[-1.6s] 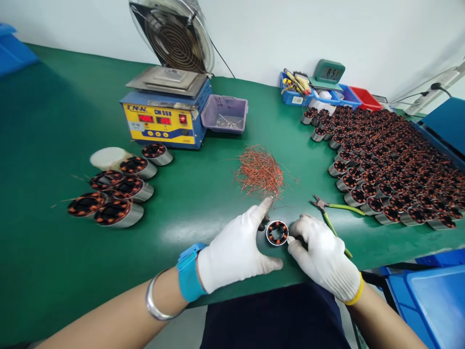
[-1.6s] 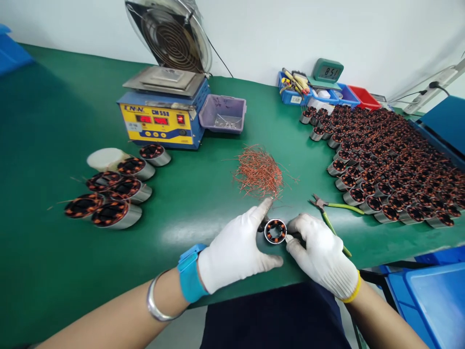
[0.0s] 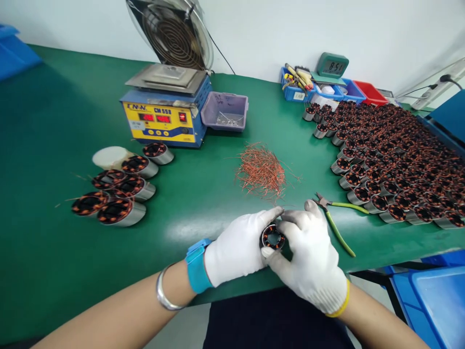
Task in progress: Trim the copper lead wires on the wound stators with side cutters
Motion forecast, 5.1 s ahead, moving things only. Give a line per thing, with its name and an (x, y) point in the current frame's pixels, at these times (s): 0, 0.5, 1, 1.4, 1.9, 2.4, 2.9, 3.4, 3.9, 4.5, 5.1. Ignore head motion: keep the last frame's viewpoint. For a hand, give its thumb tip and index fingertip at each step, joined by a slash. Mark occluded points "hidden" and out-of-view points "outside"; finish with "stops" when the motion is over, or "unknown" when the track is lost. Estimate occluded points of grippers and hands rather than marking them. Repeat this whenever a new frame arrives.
copper-wound stator: (272, 238) (271, 236) (265, 240) (268, 244) (267, 244) (268, 243) (269, 247) (268, 243) (278, 245) (279, 249) (282, 267)
left hand: (273, 245)/(282, 211) (279, 251)/(272, 229) (268, 246)/(277, 229) (268, 243)/(275, 240) (266, 244)/(276, 238) (266, 244)/(274, 241) (273, 242)/(276, 243) (263, 241)/(269, 207) (270, 260)/(281, 233) (277, 260)/(283, 251) (270, 265)/(268, 265)
right hand: (271, 248)/(278, 231) (300, 239)/(299, 238) (284, 240)/(282, 242) (299, 237)/(298, 240) (290, 235)/(297, 248) (279, 239)/(287, 249) (279, 254)/(282, 250) (283, 246)/(288, 259) (291, 253)/(292, 271) (292, 263)/(297, 282) (292, 259)/(299, 276)

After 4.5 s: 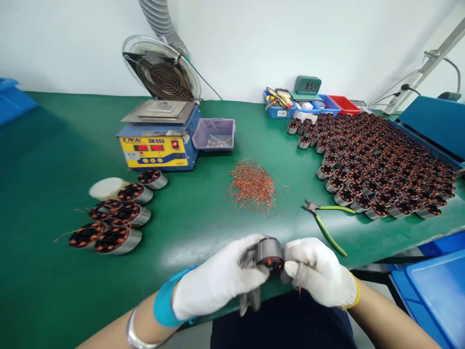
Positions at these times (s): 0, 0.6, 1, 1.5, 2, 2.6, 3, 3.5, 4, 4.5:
copper-wound stator: (270, 255) (272, 270) (259, 259) (262, 255) (247, 241) (249, 248) (250, 246) (249, 248) (252, 248) (256, 249)
green-handled side cutters: (320, 213) (320, 213) (320, 213) (320, 213) (319, 212) (323, 219) (302, 231) (283, 234) (306, 223) (318, 219)
left hand: (268, 265)/(274, 257) (258, 267)/(257, 269) (266, 264)/(269, 237) (266, 268)/(270, 246) (256, 245)/(261, 220) (260, 235)/(259, 216) (260, 233)/(259, 212) (259, 232)/(260, 212) (254, 257)/(257, 212) (255, 257)/(256, 247)
right hand: (281, 266)/(289, 284) (282, 262)/(291, 278) (280, 248)/(281, 266) (296, 242)/(287, 246) (322, 247)/(323, 216) (341, 234)/(326, 211) (317, 241)/(301, 215) (299, 246)/(283, 223) (308, 232)/(305, 213) (276, 257)/(269, 228)

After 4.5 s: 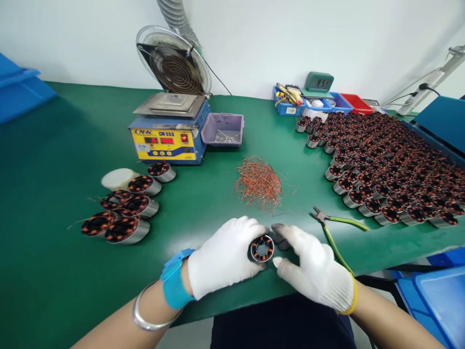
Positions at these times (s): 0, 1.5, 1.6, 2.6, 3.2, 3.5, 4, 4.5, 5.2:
left hand: (260, 256)/(262, 245) (275, 258)/(255, 243) (274, 254)/(253, 240) (270, 243)/(246, 259) (245, 207)/(241, 212) (264, 222)/(256, 233) (247, 210)/(243, 219) (238, 207)/(227, 221) unknown
right hand: (281, 257)/(276, 227) (290, 250)/(286, 209) (305, 227)/(303, 199) (265, 267)/(270, 240) (260, 268)/(266, 239) (264, 266)/(264, 239) (263, 270)/(264, 239) stops

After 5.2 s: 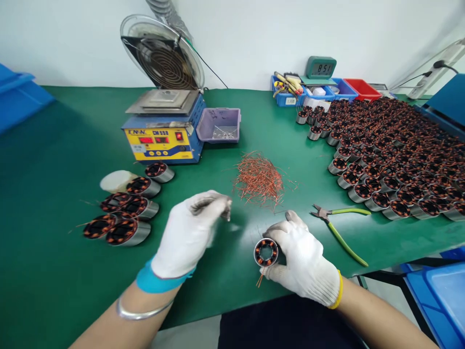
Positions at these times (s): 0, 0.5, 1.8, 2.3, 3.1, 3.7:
green-handled side cutters: (331, 220) (331, 220) (308, 223) (297, 224) (296, 213) (282, 222)
right hand: (264, 270)/(266, 241) (259, 272)/(264, 242) (326, 228)/(306, 203) (317, 225)/(294, 203) (305, 217)/(295, 201) (298, 212)/(286, 205)

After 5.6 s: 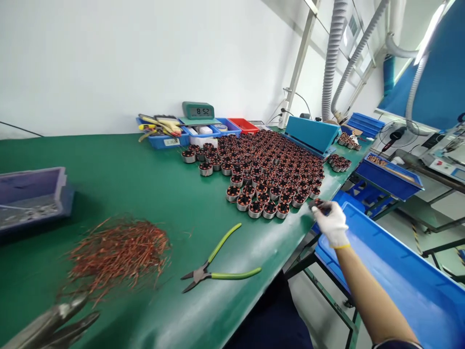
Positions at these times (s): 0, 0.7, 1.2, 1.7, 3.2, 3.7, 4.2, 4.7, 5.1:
green-handled side cutters: (214, 267) (214, 267) (224, 253) (224, 247) stops
copper-wound stator: hidden hidden hidden hidden (160, 326) (159, 326) (167, 326) (168, 326) (170, 334)

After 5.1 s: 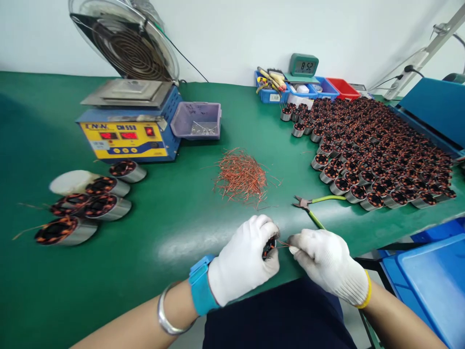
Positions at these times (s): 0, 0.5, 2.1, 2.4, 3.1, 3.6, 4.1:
copper-wound stator: (270, 247) (271, 249) (279, 264) (276, 279) (272, 262) (256, 245) (245, 237)
right hand: (295, 248)/(292, 249) (288, 243)/(283, 215) (292, 277)/(304, 287) (290, 282)/(301, 290) (291, 262)/(287, 260) (323, 243)/(328, 225) (330, 240)/(323, 209)

